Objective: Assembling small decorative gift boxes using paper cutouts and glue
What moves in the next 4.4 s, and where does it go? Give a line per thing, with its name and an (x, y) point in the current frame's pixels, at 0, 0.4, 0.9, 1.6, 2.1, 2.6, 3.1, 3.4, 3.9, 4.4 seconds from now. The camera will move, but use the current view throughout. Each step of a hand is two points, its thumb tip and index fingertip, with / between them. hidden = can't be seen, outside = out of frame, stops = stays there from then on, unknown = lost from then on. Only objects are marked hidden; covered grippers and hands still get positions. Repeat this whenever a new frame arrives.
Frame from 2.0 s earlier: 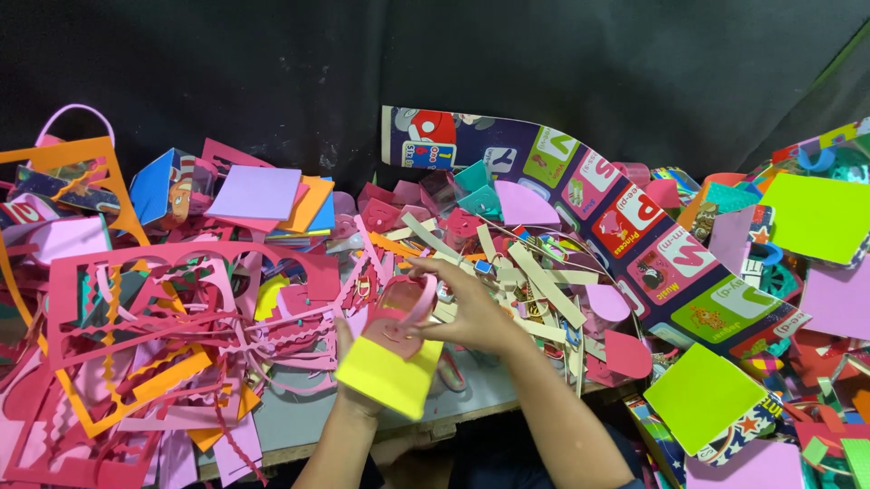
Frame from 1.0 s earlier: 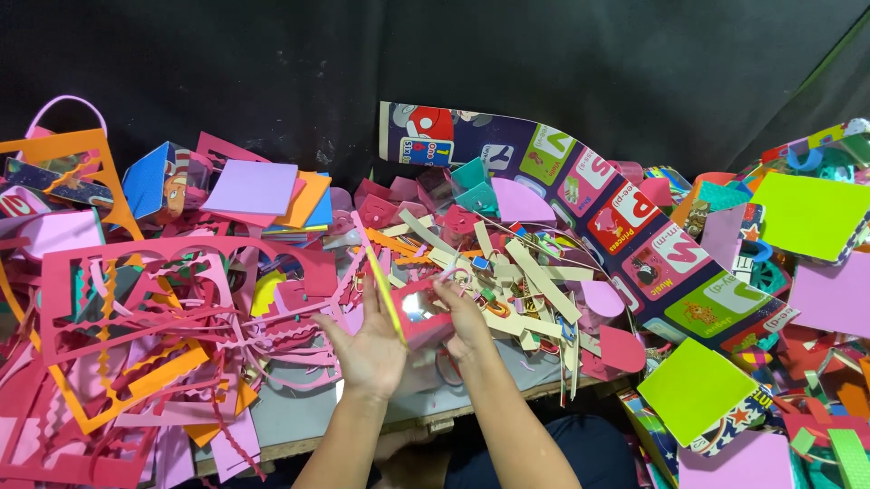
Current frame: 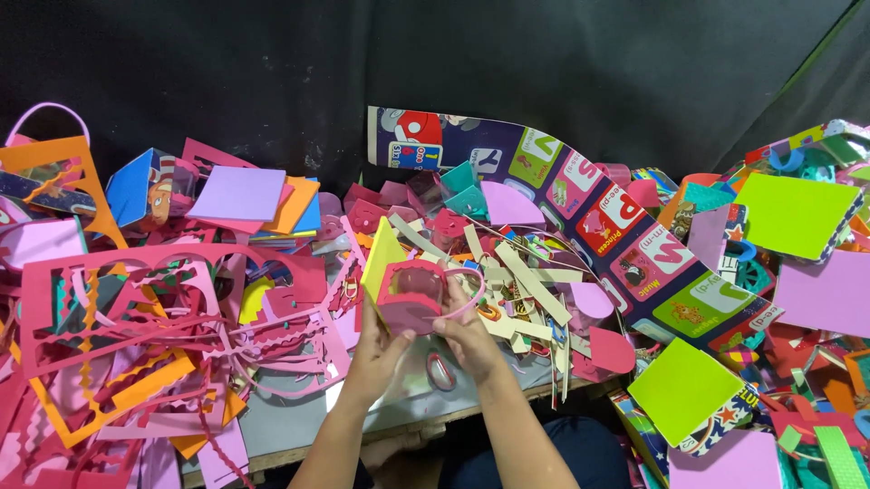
pink foam gift box with clear windows and handle: (412, 296) (404, 303) (372, 313) (358, 301) (353, 316) (332, 299) (360, 306) (368, 308) (350, 289) (372, 276)
yellow foam square: (382, 268) (399, 273) (392, 284) (407, 297) (392, 327) (365, 313) (379, 333) (377, 334) (360, 311) (382, 307)
left hand: (413, 330)/(371, 280) (362, 310)/(386, 286) (338, 327)/(353, 293) (390, 323)/(329, 292) (375, 348)/(321, 304) (345, 331)/(297, 306) (354, 329)/(338, 312) (351, 329)/(335, 304) (343, 329)/(310, 302) (357, 322)/(336, 302)
right hand: (430, 325)/(444, 262) (399, 330)/(419, 298) (421, 321)/(429, 291) (421, 326)/(417, 323) (429, 322)/(421, 313) (446, 316)/(437, 309) (421, 337)/(419, 327) (424, 335)/(418, 327) (422, 337)/(413, 331) (430, 314)/(429, 288)

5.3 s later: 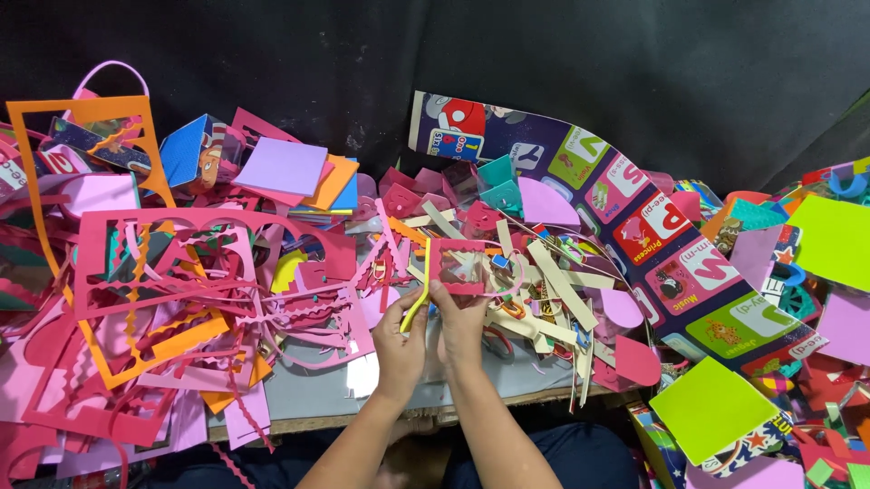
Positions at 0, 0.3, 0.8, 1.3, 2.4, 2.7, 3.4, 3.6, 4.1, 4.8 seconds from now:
pink foam gift box with clear windows and handle: (458, 266) (465, 266) (468, 262) (470, 271) (453, 291) (454, 292) (439, 273) (432, 280) (342, 307) (405, 327)
yellow foam square: (421, 288) (426, 286) (431, 280) (430, 292) (411, 314) (415, 324) (351, 309) (366, 307) (351, 310) (351, 310)
small white glue bottle: hidden hidden hidden hidden hidden hidden hidden hidden (463, 277) (485, 271)
left hand: (424, 307)/(422, 292) (423, 303)/(429, 292) (428, 307)/(435, 290) (411, 317)/(430, 301) (398, 316)/(395, 293) (405, 331)/(410, 306) (347, 313)/(301, 282) (407, 342)/(344, 275) (364, 334)/(313, 292) (410, 364)/(373, 307)
right hand: (427, 278)/(480, 260) (442, 283)/(470, 262) (447, 285)/(474, 266) (464, 286)/(491, 266) (441, 323)/(476, 268) (445, 320)/(477, 266) (460, 274)/(445, 270) (482, 260)/(419, 272) (457, 280)/(464, 281) (480, 277)/(489, 270)

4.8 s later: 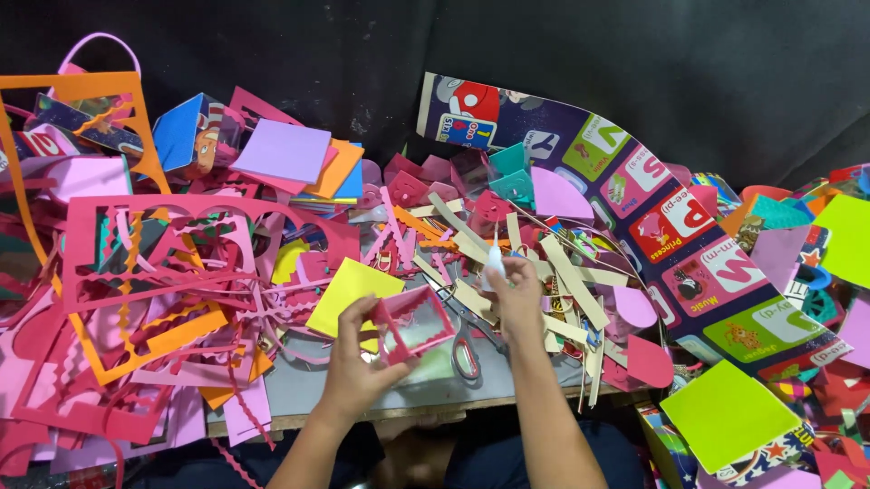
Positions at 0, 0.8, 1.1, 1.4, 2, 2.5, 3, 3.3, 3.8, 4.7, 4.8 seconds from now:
pink foam gift box with clear windows and handle: (412, 325) (449, 346) (449, 342) (451, 344) (450, 346) (451, 346) (449, 342) (448, 342) (445, 341) stops
small white glue bottle: (495, 265) (509, 292) (507, 294) (511, 295) (512, 298) (515, 300) (512, 310) (513, 317) (517, 327) (520, 341) (525, 342)
left hand: (417, 363)/(378, 302) (448, 387)/(423, 331) (447, 382)/(425, 329) (447, 383)/(427, 329) (447, 385)/(427, 330) (449, 384)/(427, 332) (448, 384)/(427, 328) (448, 382)/(423, 327) (445, 379)/(421, 324) (440, 376)/(415, 323) (439, 375)/(414, 323)
right hand: (489, 271)/(499, 265) (510, 295)/(507, 285) (511, 291)/(502, 286) (513, 293)/(504, 287) (513, 295)/(505, 288) (515, 299)/(508, 291) (513, 307)/(507, 299) (513, 314)/(505, 308) (518, 325)/(510, 314) (518, 339)/(508, 333) (524, 338)/(514, 333)

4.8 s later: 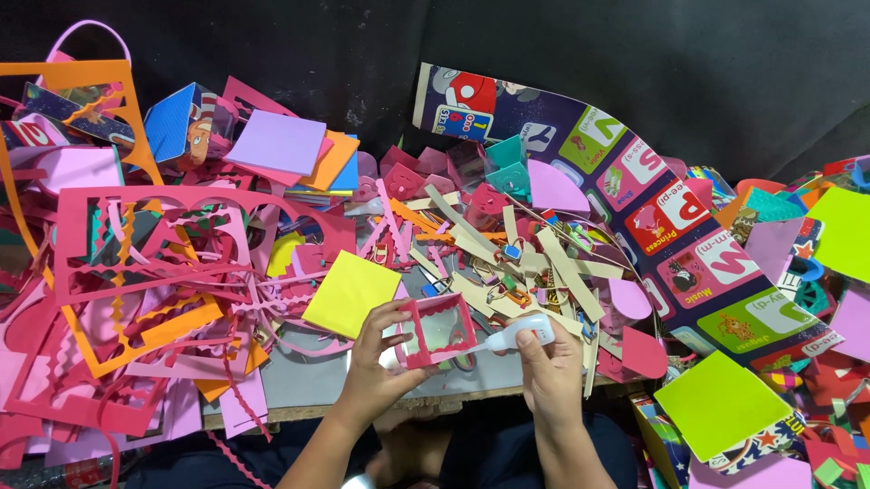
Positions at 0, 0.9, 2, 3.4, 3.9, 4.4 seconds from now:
small white glue bottle: (522, 334) (541, 330) (547, 319) (534, 281) (532, 278) (522, 277)
right hand: (521, 330)/(511, 326) (540, 326)/(531, 320) (549, 314)/(540, 308) (536, 276)/(529, 273) (533, 271)/(527, 268) (522, 272)/(514, 269)

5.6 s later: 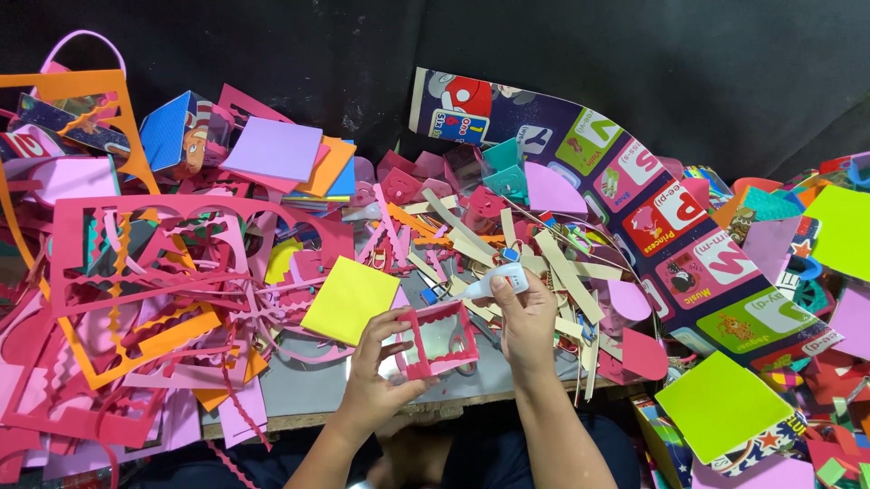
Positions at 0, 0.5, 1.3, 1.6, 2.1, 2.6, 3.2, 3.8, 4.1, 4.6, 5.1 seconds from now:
pink foam gift box with clear windows and handle: (438, 340) (433, 339) (385, 298) (422, 279) (461, 264) (469, 260) (467, 273) (420, 332) (451, 319) (450, 331) (451, 333)
yellow foam square: (351, 302) (351, 302) (351, 302) (351, 302) (360, 303) (387, 299) (415, 331) (399, 360) (392, 334) (409, 327) (411, 326)
small white glue bottle: (499, 283) (514, 274) (490, 260) (485, 277) stops
left hand: (434, 378)/(409, 325) (431, 378)/(404, 326) (388, 322)/(358, 288) (423, 297)/(394, 270) (355, 333)/(295, 314) (346, 318)/(324, 289) (385, 303)/(424, 302) (387, 301)/(417, 307) (374, 300)/(398, 296) (397, 311)/(404, 283) (401, 312)/(406, 278)
right hand: (496, 278)/(490, 272) (514, 270)/(510, 265) (484, 266)/(489, 267) (442, 319)/(457, 270) (463, 295)/(477, 262) (479, 292)/(458, 254) (480, 309)/(447, 272) (443, 385)/(439, 283) (483, 349)/(476, 296) (489, 362)/(466, 337) (488, 361)/(468, 342)

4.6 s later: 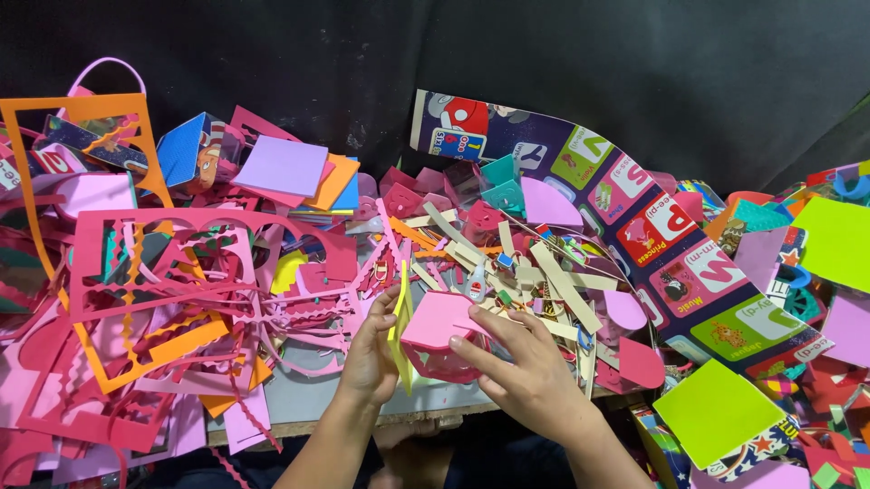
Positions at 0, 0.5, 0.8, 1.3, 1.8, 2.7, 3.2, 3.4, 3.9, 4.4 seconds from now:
left hand: (394, 318)/(401, 291) (397, 318)/(403, 286) (398, 320)/(404, 286) (401, 322)/(407, 286) (399, 325)/(402, 287) (403, 327)/(409, 285) (402, 326)/(411, 288) (405, 326)/(416, 287) (402, 308)/(418, 291) (397, 305)/(424, 295)
right hand: (482, 366)/(458, 340) (481, 364)/(459, 345) (480, 366)/(457, 348) (480, 366)/(461, 347) (478, 369)/(459, 349) (480, 366)/(461, 348) (481, 368)/(462, 347) (485, 361)/(461, 342) (473, 360)/(457, 316) (461, 359)/(451, 311)

